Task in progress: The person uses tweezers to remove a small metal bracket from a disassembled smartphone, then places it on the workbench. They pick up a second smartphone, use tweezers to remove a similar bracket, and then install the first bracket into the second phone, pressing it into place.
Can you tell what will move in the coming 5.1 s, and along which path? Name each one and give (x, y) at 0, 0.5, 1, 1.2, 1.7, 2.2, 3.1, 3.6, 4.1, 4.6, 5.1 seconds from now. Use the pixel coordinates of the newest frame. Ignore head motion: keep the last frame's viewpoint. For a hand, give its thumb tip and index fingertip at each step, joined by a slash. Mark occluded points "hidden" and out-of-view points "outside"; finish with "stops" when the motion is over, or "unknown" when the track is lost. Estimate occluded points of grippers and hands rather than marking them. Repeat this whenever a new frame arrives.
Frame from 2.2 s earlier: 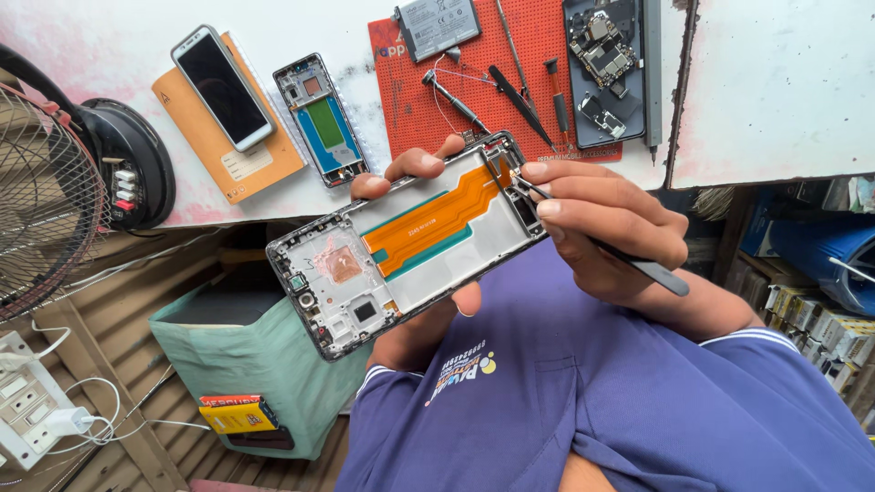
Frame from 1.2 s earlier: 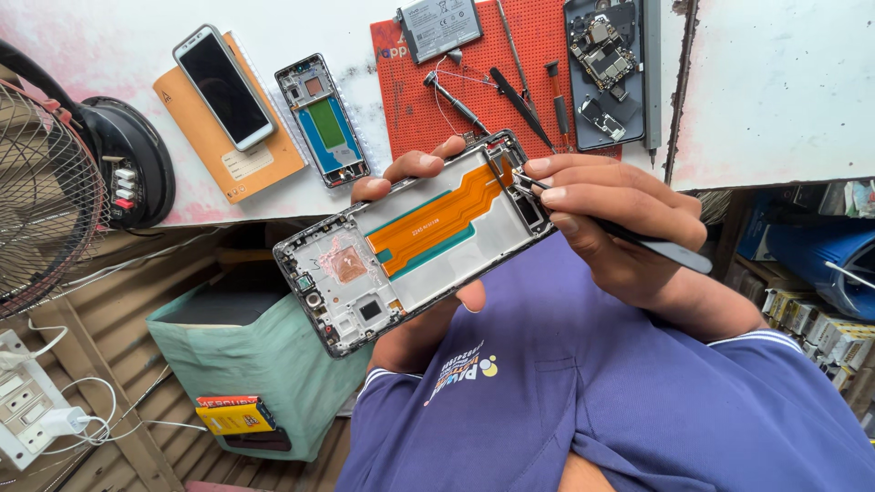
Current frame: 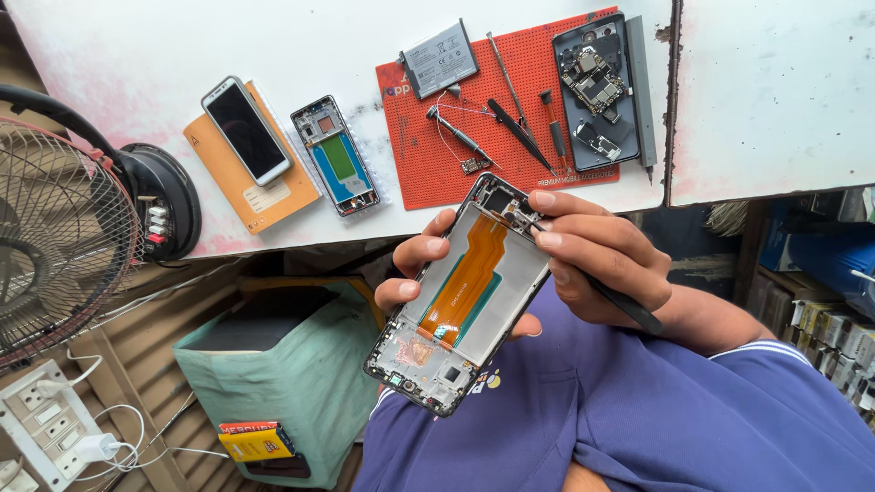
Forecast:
phone frame with orange flex cable: (462, 292) (463, 292) (460, 290) (454, 281) (417, 254) (342, 241) (343, 252) (341, 257) (349, 248) (324, 244) (377, 166)
black curved tweezers: (593, 279) (592, 277) (590, 273) (595, 263) (523, 135) (514, 132) stops
small metal bracket: (515, 216) (515, 215) (513, 212) (510, 205) (461, 189) (486, 195) (528, 206) (542, 212) (540, 210) (550, 201) (578, 184)
left hand: (537, 344)/(419, 276) (534, 349)/(416, 276) (540, 341)/(418, 276) (537, 337)/(428, 247) (490, 264)/(435, 204) (398, 253)/(380, 150) (420, 210)/(466, 188) (416, 229)/(468, 208) (426, 225)/(477, 204) (398, 196)/(430, 172) (415, 121)/(384, 112)
right hand: (553, 256)/(547, 234) (551, 250)/(544, 234) (550, 252)/(544, 233) (557, 241)/(553, 223) (525, 162)/(527, 119) (546, 199)/(546, 180) (525, 223)/(528, 203) (538, 216)/(546, 201) (538, 214)/(547, 205) (552, 197)/(555, 192) (583, 184)/(585, 180)

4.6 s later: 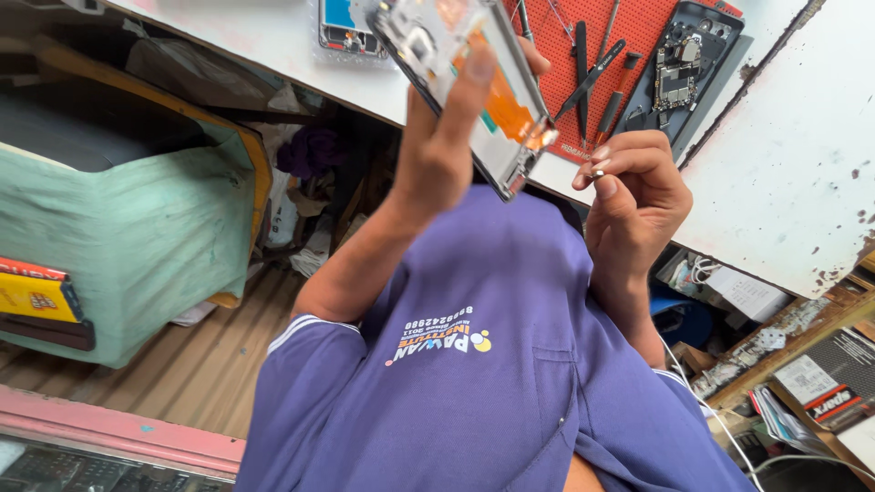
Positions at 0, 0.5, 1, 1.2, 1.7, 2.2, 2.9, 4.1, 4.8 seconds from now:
phone frame with orange flex cable: (473, 85) (463, 12) (466, 15) (468, 7) stops
phone frame with blue and green film: (347, 19) (347, 19) (347, 19) (347, 19) outside outside (674, 15) (652, 30) (639, 35)
small metal bracket: (596, 174) (608, 169) (637, 171) (637, 171) (638, 154) (613, 169) (587, 144) (585, 144) (577, 162)
left hand: (474, 70)/(515, 65) outside (489, 13)/outside outside outside (460, 49)/outside (557, 124)/(525, 31) (566, 131)/(535, 40) (552, 138)/(524, 57)
right hand: (605, 172)/(603, 168) (613, 172)/(616, 168) (643, 171)/(652, 169) (642, 172)/(652, 172) (644, 160)/(651, 148) (619, 176)/(628, 164) (588, 156)/(605, 147) (591, 153)/(612, 140) (597, 159)/(618, 117)

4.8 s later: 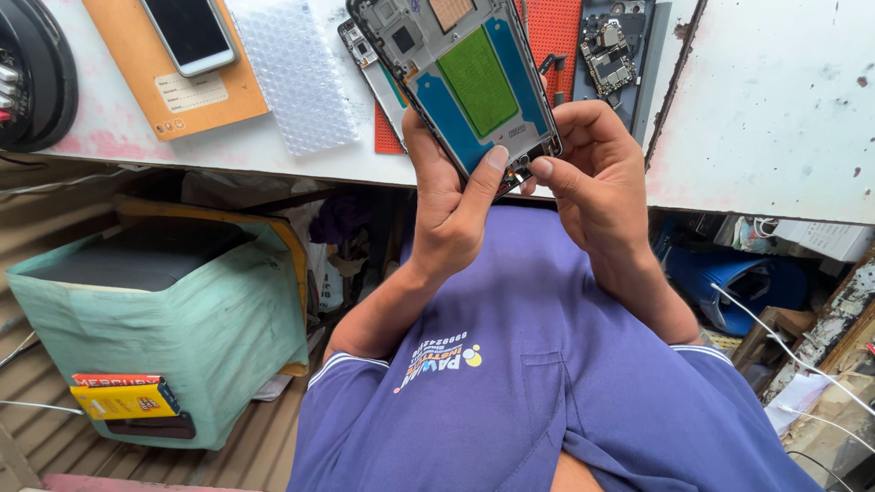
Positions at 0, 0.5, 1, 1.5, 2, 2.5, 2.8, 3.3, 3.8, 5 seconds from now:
phone frame with blue and green film: (465, 79) (462, 84) (460, 88) (462, 97) (461, 98) (464, 101) (458, 107) (462, 132) (538, 246) (437, 234)
small metal bracket: (525, 171) (527, 170) (521, 175) (520, 178) (520, 177) (524, 179) (521, 178) (531, 189) (542, 202) (431, 185)
left hand: (493, 157)/(442, 101) (514, 173)/(441, 88) (509, 173)/(436, 97) (508, 178)/(433, 108) (511, 176)/(436, 104) (515, 179)/(447, 123) (519, 178)/(437, 122) (458, 221)/(393, 140) (520, 241)/(522, 154) (422, 197)/(417, 167)
right hand: (540, 163)/(549, 120) (537, 166)/(550, 125) (533, 173)/(543, 134) (528, 176)/(543, 135) (530, 176)/(543, 135) (530, 177)/(547, 134) (525, 173)/(541, 139) (560, 161)/(581, 119) (562, 204)/(552, 181) (542, 120)/(548, 103)

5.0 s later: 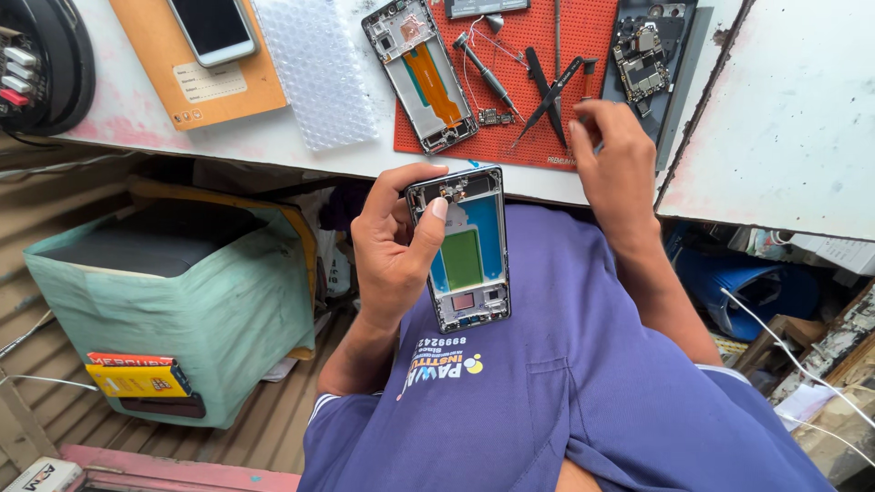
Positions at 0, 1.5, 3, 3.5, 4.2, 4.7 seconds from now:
phone frame with blue and green film: (461, 249) (506, 257) (510, 260) stops
black curved tweezers: (547, 102) (620, 246) (622, 245) (627, 245) (621, 247) (635, 268)
small metal bracket: (453, 191) (526, 198) (534, 203) (536, 203) (532, 203) (529, 217)
left hand: (443, 203)/(439, 172) (515, 212)/(516, 163) (524, 217)/(527, 172) (525, 217)/(527, 172) (520, 218)/(525, 175) (515, 228)/(526, 196)
right hand: (566, 123)/(573, 105) (563, 220)/(589, 198) (577, 221)/(600, 200) (582, 222)/(607, 198) (573, 227)/(588, 205) (586, 251)/(620, 223)

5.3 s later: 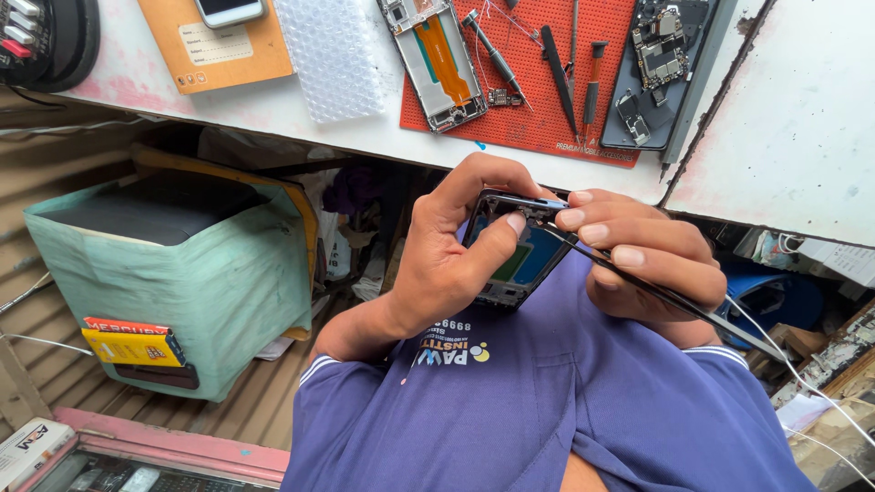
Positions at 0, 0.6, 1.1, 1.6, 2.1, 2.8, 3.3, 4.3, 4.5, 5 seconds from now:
black curved tweezers: (656, 290) (659, 289) (663, 286) (664, 280) (648, 278) (637, 277) (630, 279) (628, 272) stops
left hand: (518, 220)/(528, 198) (518, 221)/(530, 198) (511, 219)/(529, 193) (511, 214)/(533, 186) (527, 217)/(544, 179) (526, 216)/(543, 179) (523, 214)/(540, 178) (520, 211)/(540, 176) stops
right hand: (592, 274)/(638, 245) (593, 272)/(636, 244) (596, 272)/(636, 243) (594, 260)/(632, 235) (571, 245)/(607, 229) (565, 242)/(604, 233) (554, 236)/(592, 229) (556, 238)/(594, 226) (554, 235)/(588, 227) (556, 230)/(590, 223)

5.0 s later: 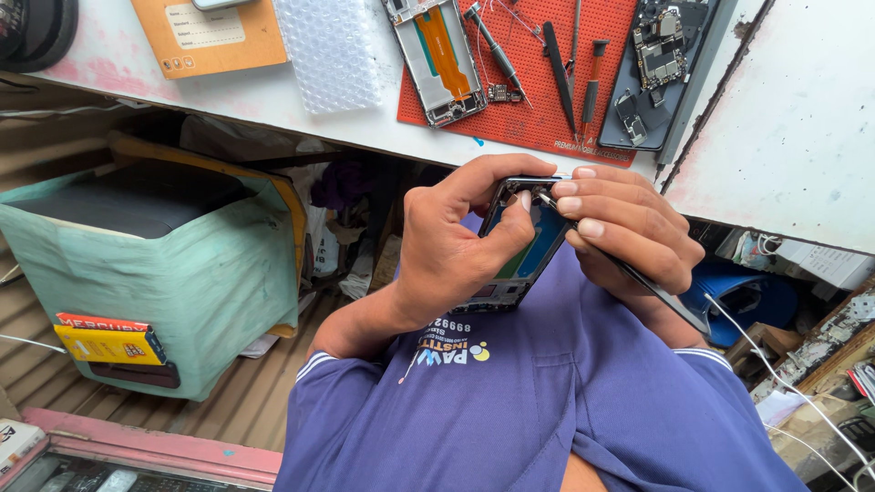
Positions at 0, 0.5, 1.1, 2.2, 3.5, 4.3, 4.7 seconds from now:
black curved tweezers: (628, 268) (646, 252) (630, 254) (623, 258) (637, 248) (628, 254) (746, 208)
left hand: (526, 203)/(544, 167) (525, 196)/(543, 168) (526, 195)/(542, 162) (530, 191)/(544, 162) (529, 188)/(546, 165) (532, 189)/(547, 164) (519, 185)/(534, 155)
right hand: (558, 228)/(594, 222) (583, 227)/(609, 212) (561, 222)/(595, 208) (560, 224)/(595, 213) (577, 223)/(605, 207) (565, 219)/(598, 207) (674, 208)/(695, 172)

